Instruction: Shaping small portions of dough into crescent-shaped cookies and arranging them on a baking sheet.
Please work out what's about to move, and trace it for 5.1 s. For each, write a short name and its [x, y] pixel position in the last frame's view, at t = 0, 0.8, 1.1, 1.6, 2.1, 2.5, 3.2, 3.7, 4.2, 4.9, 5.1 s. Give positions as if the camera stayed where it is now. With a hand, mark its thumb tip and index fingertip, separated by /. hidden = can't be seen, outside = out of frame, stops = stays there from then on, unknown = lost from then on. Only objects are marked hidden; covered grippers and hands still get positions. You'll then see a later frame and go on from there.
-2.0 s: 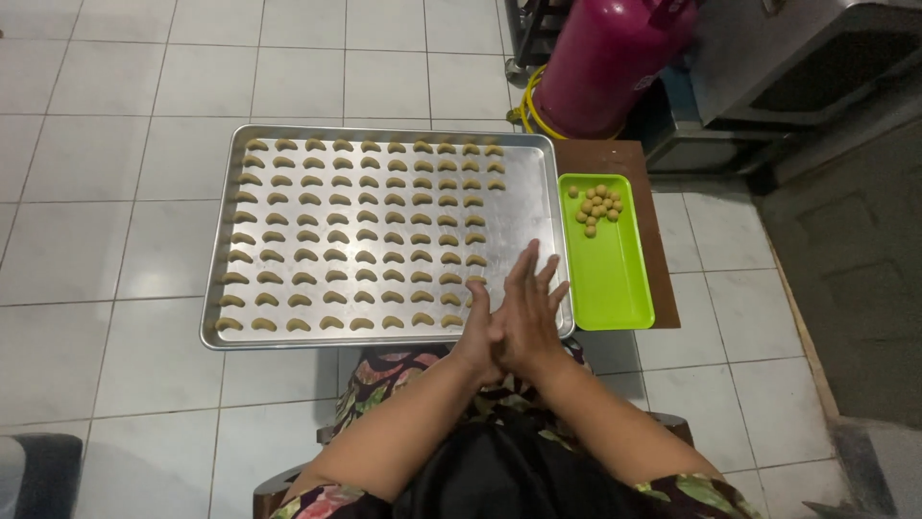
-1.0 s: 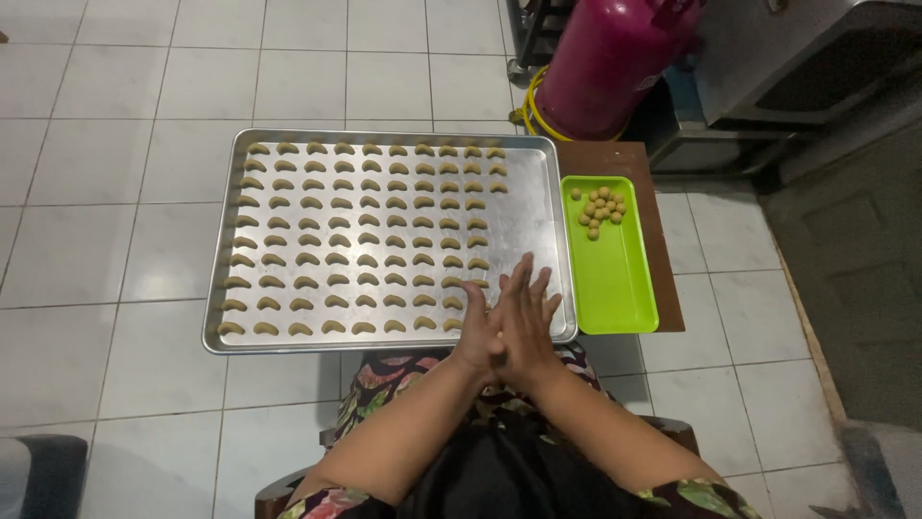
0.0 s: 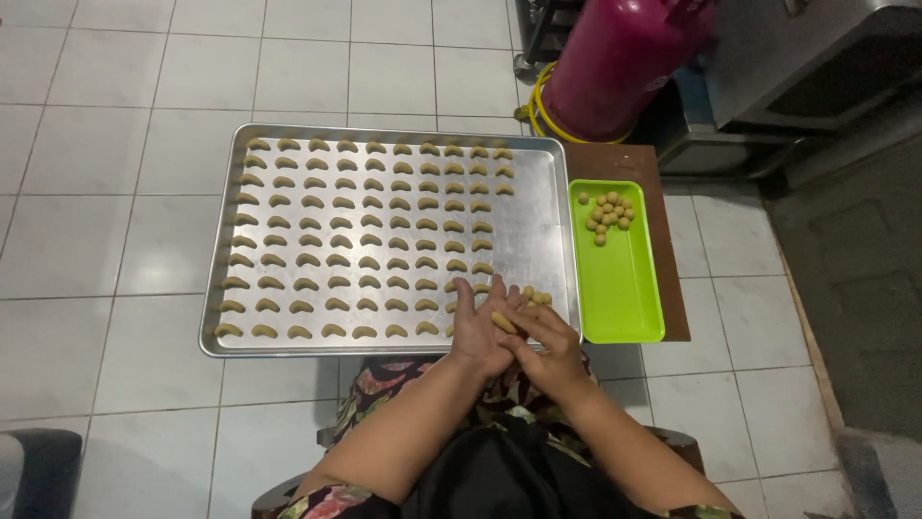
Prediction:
small piece of cookie dough: [503, 321] [502, 278] [507, 215] stops
left hand: [447, 284]/[499, 275] [483, 236]/[487, 243] [474, 240]/[477, 240] [478, 237]/[474, 239] [475, 241]/[470, 242] [500, 223]/[494, 214] [500, 222]/[502, 221] [493, 222]/[487, 205] [489, 245]/[516, 262] [465, 305]/[538, 269] [475, 307]/[561, 304]
right hand: [496, 338]/[505, 313] [505, 277]/[504, 271] [514, 216]/[513, 207] [513, 220]/[520, 206] [514, 220]/[515, 209] [518, 221]/[521, 213] [516, 216]/[517, 215] [514, 275]/[529, 279] [494, 297]/[499, 287] [466, 433]/[495, 312] [502, 378]/[554, 274]

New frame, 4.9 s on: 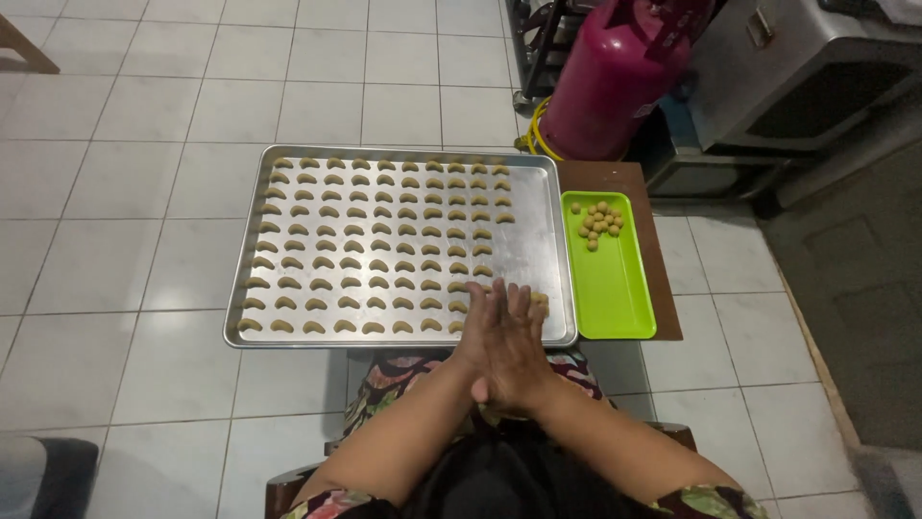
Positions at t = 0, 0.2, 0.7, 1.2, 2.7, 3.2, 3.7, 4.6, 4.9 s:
left hand: [462, 280]/[527, 253] [472, 289]/[550, 289] [463, 289]/[533, 288] [453, 303]/[526, 284] [457, 293]/[523, 284] [459, 295]/[519, 286] [455, 294]/[523, 278] [457, 344]/[523, 272] [452, 269]/[528, 268]
right hand: [465, 405]/[491, 296] [496, 348]/[542, 260] [476, 372]/[518, 283] [464, 369]/[516, 280] [484, 376]/[519, 285] [494, 334]/[541, 264] [475, 387]/[506, 286] [491, 311]/[540, 258] [476, 327]/[518, 269]

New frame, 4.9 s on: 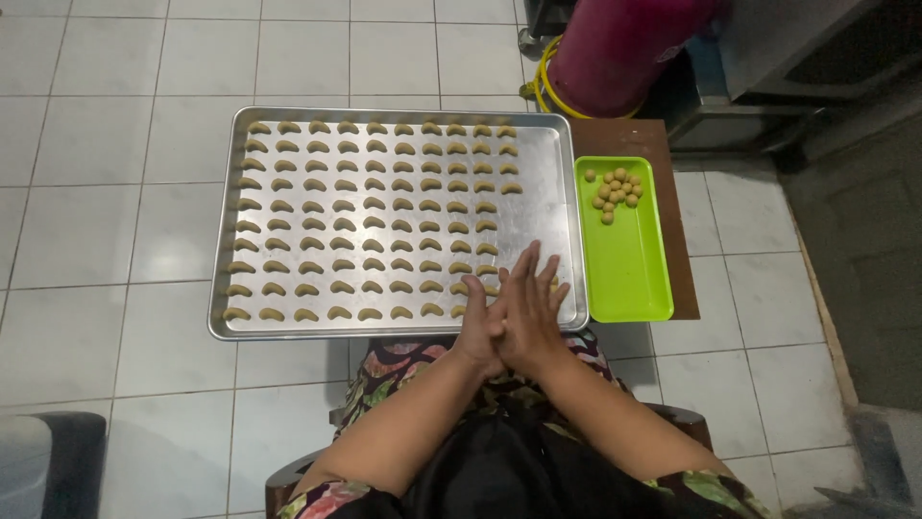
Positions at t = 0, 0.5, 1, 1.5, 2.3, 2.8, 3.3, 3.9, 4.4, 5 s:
small piece of cookie dough: [511, 187] [511, 187] [511, 187] [511, 187] [511, 187] [508, 190] [507, 270] hidden hidden [519, 302]
small piece of cookie dough: hidden [500, 299] [508, 244] [514, 203] stops
left hand: [452, 258]/[536, 251] [441, 268]/[497, 255] [519, 246]/[517, 237] [463, 209]/[460, 207] [460, 211]/[455, 210] [458, 208]/[454, 206] [461, 218]/[530, 225] [461, 244]/[529, 241] [459, 266]/[523, 219] [465, 256]/[543, 257]
right hand: [479, 321]/[525, 252] [495, 324]/[502, 290] [514, 291]/[510, 289] [520, 215]/[522, 207] [520, 218]/[522, 208] [514, 194]/[514, 186] [512, 250]/[509, 207] [512, 288]/[548, 213] [471, 357]/[496, 260] [558, 281]/[538, 217]

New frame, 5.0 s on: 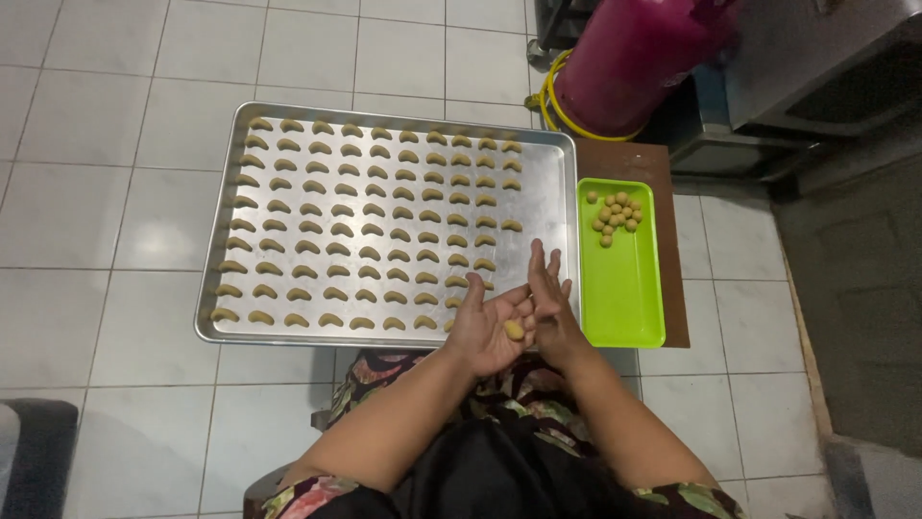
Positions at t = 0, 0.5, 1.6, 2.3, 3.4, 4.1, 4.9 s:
small piece of cookie dough: [514, 330] hidden hidden [506, 310] [510, 250] [511, 203] [511, 203]
left hand: [462, 278]/[541, 285] [463, 276]/[536, 283] [459, 280]/[523, 275] [462, 266]/[509, 262] [485, 226]/[486, 218] [485, 247]/[468, 228] [495, 251]/[486, 241]
right hand: [557, 315]/[538, 244] [483, 371]/[512, 270] [498, 311]/[543, 247] [500, 319]/[506, 299] [513, 253]/[512, 243] [515, 216]/[522, 200] [517, 306]/[519, 297]

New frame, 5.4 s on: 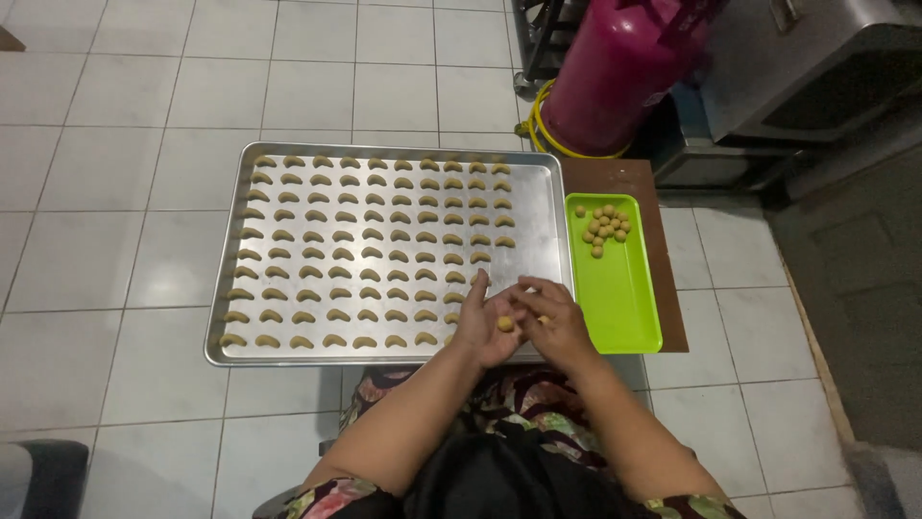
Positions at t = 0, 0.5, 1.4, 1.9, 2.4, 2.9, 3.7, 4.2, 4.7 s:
left hand: [478, 279]/[527, 286] [460, 306]/[527, 296] [462, 315]/[532, 308] [457, 319]/[548, 320] [447, 310]/[533, 303] [446, 311]/[545, 302] [470, 293]/[553, 300] [462, 297]/[528, 286] [464, 276]/[526, 268]
right hand: [514, 314]/[510, 293] [457, 407]/[498, 302] [494, 358]/[544, 290] [461, 442]/[490, 330] [489, 370]/[534, 296] [450, 386]/[495, 302] [471, 416]/[501, 303] [506, 317]/[555, 254] [484, 382]/[512, 280]

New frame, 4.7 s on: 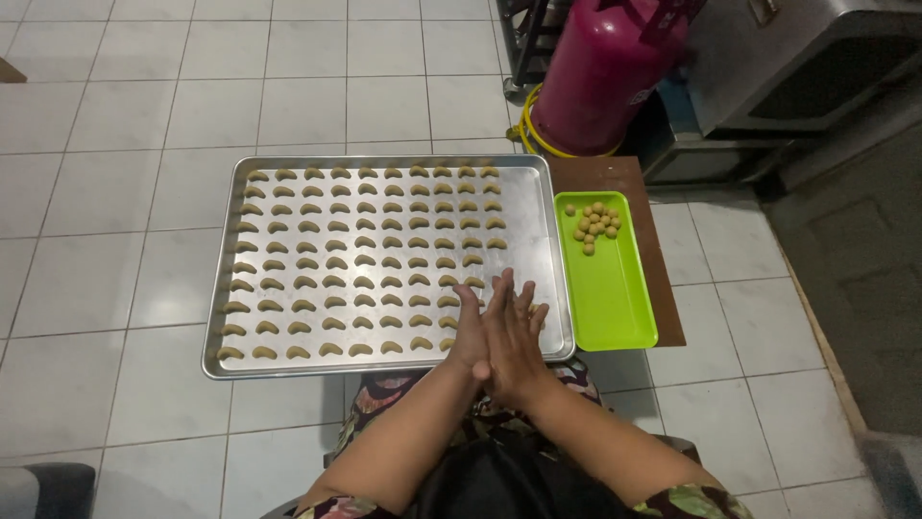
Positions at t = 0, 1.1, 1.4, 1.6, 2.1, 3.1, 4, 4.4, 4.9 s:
small piece of cookie dough: hidden [496, 312] [504, 312] [504, 305] [504, 292] [499, 265] stops
left hand: [454, 281]/[516, 270] [443, 278]/[503, 270] [469, 272]/[497, 269] [509, 264]/[513, 261] [460, 255]/[469, 258] [452, 260]/[454, 261] [465, 267]/[513, 275] [445, 280]/[507, 267] [466, 378]/[488, 277]
right hand: [476, 385]/[502, 283] [506, 323]/[509, 297] [500, 320]/[499, 305] [501, 319]/[498, 315] [503, 294]/[505, 286] [504, 277]/[512, 259] [498, 311]/[491, 299] [498, 314]/[525, 248] [482, 350]/[516, 259]

